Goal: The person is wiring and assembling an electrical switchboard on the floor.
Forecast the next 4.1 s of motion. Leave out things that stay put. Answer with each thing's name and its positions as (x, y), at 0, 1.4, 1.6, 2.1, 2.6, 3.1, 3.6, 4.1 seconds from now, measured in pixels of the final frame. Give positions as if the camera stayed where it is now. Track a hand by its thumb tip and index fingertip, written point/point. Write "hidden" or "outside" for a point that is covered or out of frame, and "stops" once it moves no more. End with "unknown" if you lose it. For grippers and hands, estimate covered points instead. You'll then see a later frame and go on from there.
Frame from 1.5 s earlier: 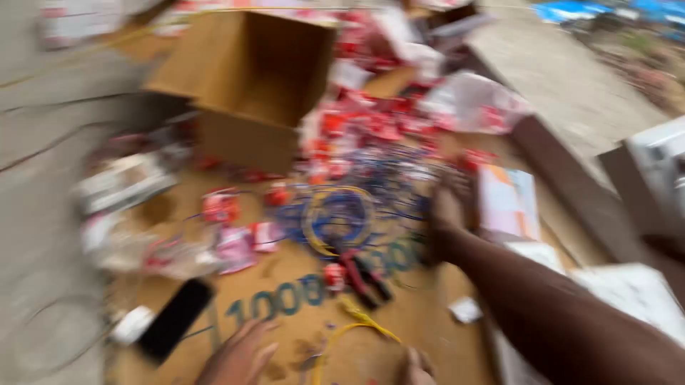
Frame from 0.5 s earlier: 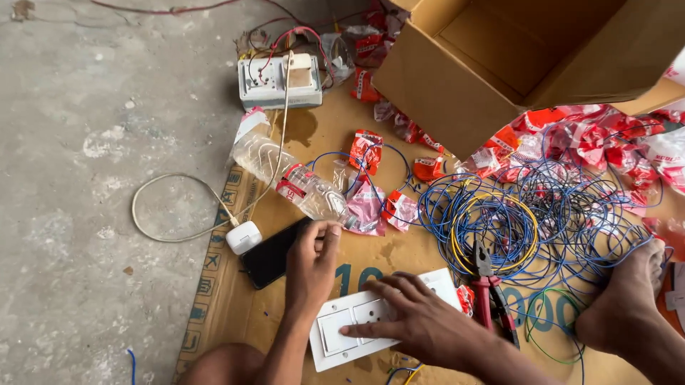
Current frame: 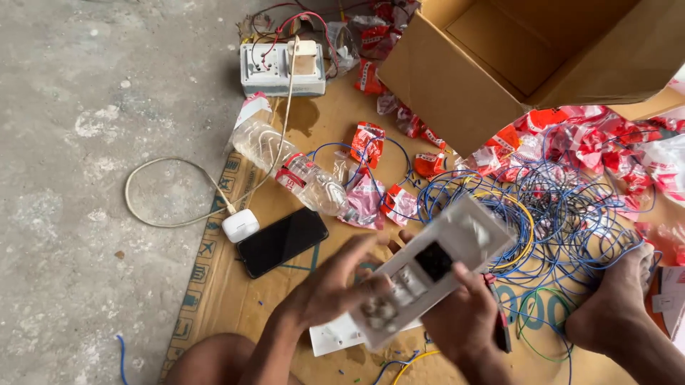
white switchboard panel: (430, 269) (373, 288) (378, 296) stops
yellow wire coil: (501, 230) (501, 230) (501, 230) (501, 230) (501, 230) (501, 230) (501, 230) (470, 228)
left hand: (376, 275)/(385, 232) (355, 329)/(349, 263) (360, 306)/(339, 246) (336, 243)/(331, 243) (337, 241)/(330, 239) (334, 235)/(327, 233) stops
right hand: (466, 267)/(425, 234) (441, 276)/(436, 251) (446, 276)/(442, 252) (556, 269)/(532, 243) (572, 273)/(554, 257) (503, 227)/(510, 213) (573, 160)/(565, 168) (504, 231)/(503, 212)

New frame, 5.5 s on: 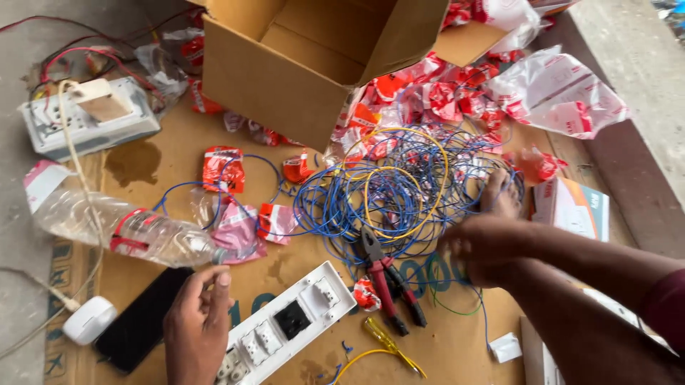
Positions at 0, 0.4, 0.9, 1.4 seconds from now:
right hand: (463, 253)/(443, 248) (460, 292)/(460, 282) (465, 164)/(458, 163) (466, 216)/(467, 204)

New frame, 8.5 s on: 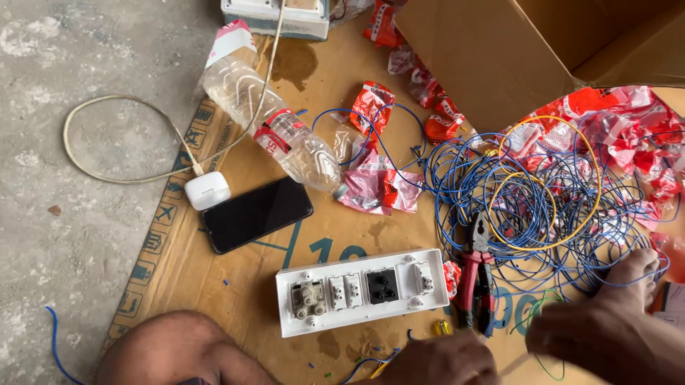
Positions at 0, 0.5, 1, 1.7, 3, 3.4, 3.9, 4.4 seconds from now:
red-handled pliers: (477, 269) (477, 269) (477, 269) (477, 269) (477, 269) (475, 277) (477, 278) (500, 278)
short blue wire piece: (505, 358) (512, 344) (524, 357) (505, 332) (487, 355) outside (483, 369) (488, 369)
left hand: (493, 384)/(484, 380) (488, 373)/(470, 366) (499, 378)/(482, 366) (473, 346)/(459, 347) (478, 365)/(475, 364) outside (476, 371)/(468, 373) (479, 371)/(470, 362)

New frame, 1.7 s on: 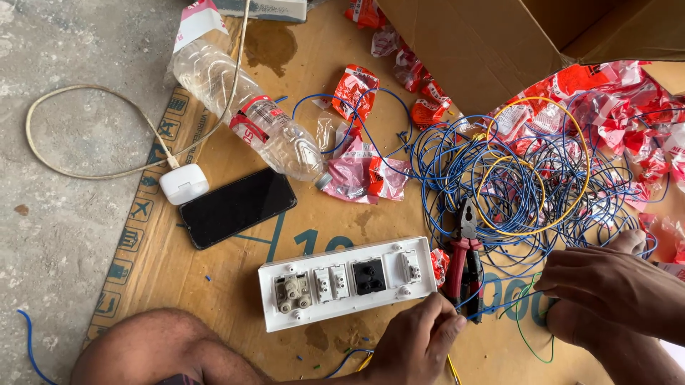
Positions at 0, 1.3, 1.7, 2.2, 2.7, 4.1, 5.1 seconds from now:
red-handled pliers: (466, 255) (466, 255) (463, 254) (466, 255) (489, 254) outside (433, 370)
short blue wire piece: (495, 307) (476, 331) (485, 382) (472, 344) (476, 345) (408, 346) (407, 361)
left hand: (462, 323)/(448, 324) (466, 341)/(463, 340) outside/(468, 384) (465, 347)/(457, 349) (467, 347)/(459, 339) (400, 351)/(389, 349) (409, 375)/(402, 368)
right hand: (556, 294)/(542, 283) (477, 289)/(476, 274) (455, 271)/(448, 251) (459, 264)/(485, 242) (472, 248)/(480, 233) outside/(405, 375) outside/(397, 349)

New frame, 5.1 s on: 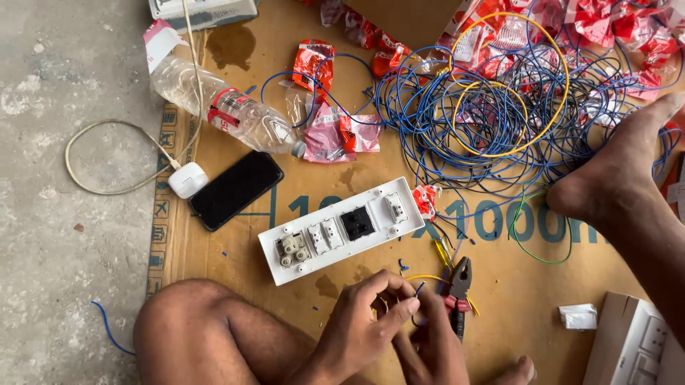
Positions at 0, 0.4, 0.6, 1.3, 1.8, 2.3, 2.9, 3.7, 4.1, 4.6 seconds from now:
red-handled pliers: (458, 302) (458, 302) (458, 302) (458, 302) (458, 302) (458, 302) (458, 302) (458, 302) (458, 302) (476, 305)
short blue wire piece: (415, 291) (361, 294) (348, 274) (331, 227) (332, 228) (331, 227) (357, 224) (392, 236) (405, 238) (405, 246)
left hand: (410, 298)/(405, 295) (351, 296)/(348, 290) (338, 280)/(334, 276) (318, 235)/(313, 236) (315, 237)/(312, 231) (316, 238)/(312, 231) (320, 234)/(318, 227) (391, 249)/(391, 251) (393, 250)/(395, 254) (397, 254)/(395, 257)
right hand: (397, 324)/(412, 285) (378, 302)/(374, 293) (367, 280)/(362, 270) (342, 228)/(344, 217) (346, 232)/(348, 220) (346, 231)/(347, 218) (367, 235)/(368, 235) (399, 261)/(394, 252) (430, 309)/(476, 287) (462, 326)/(471, 284)

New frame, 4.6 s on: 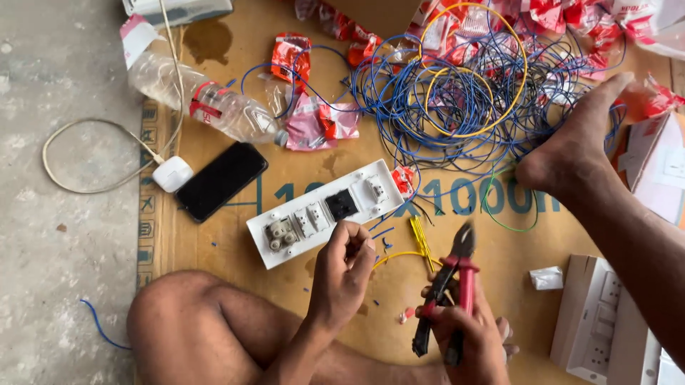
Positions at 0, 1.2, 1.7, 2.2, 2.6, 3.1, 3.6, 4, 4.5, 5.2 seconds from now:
red-handled pliers: (452, 287) (403, 283) (397, 286) (404, 276) (403, 274) (405, 273) (400, 278) (402, 273) (403, 273) (406, 260)
short blue wire piece: (377, 235) (400, 250) (397, 255) (396, 246) (395, 247) (390, 243) (395, 243) (394, 244) (394, 247) (387, 254)
left hand: (369, 244)/(368, 247) (387, 262)/(380, 260) (384, 263)/(381, 261) (383, 256)/(380, 255) (382, 253)/(379, 255) (382, 254)/(382, 266) (372, 268)/(373, 265) (380, 251)/(376, 258) (403, 274)/(382, 267) (417, 280)/(373, 274)
right hand: (439, 308)/(447, 267) (398, 313)/(409, 277) (389, 318)/(395, 293) (396, 302)/(406, 262) (404, 295)/(407, 265) (406, 300)/(404, 260) (407, 328)/(400, 288) (412, 319)/(408, 271) (405, 297)/(410, 278) (407, 286)/(405, 270)

